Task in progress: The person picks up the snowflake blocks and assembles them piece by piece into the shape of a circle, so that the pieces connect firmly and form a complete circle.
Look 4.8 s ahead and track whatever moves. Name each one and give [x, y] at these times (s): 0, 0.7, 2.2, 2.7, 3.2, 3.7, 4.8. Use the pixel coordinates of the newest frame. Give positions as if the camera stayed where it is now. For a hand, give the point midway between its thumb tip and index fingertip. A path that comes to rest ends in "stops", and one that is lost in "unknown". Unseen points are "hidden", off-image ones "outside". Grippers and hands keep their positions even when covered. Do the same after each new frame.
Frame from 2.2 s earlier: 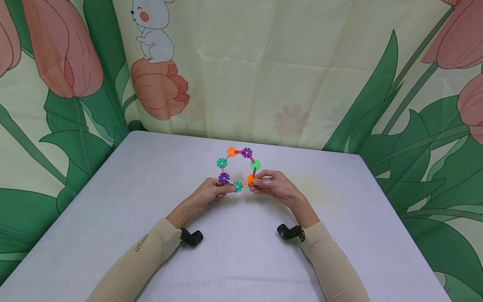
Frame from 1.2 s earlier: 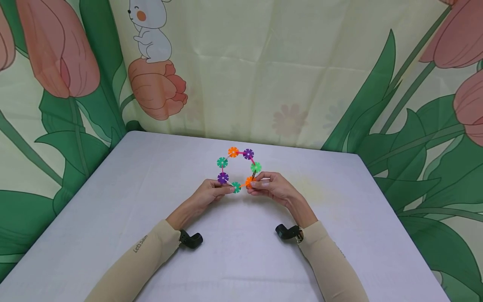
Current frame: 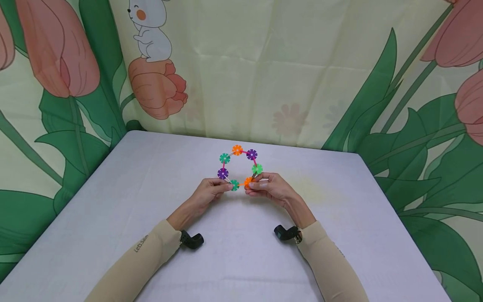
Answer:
ring of colorful snowflake blocks: [241, 168] [241, 168] [243, 178] [245, 188] [245, 197] [244, 198] [243, 188]
left hand: [235, 187] [234, 186] [230, 190] [233, 200] [230, 207] [230, 208] [237, 203]
right hand: [252, 186] [251, 186] [259, 190] [260, 201] [261, 210] [262, 212] [261, 198]

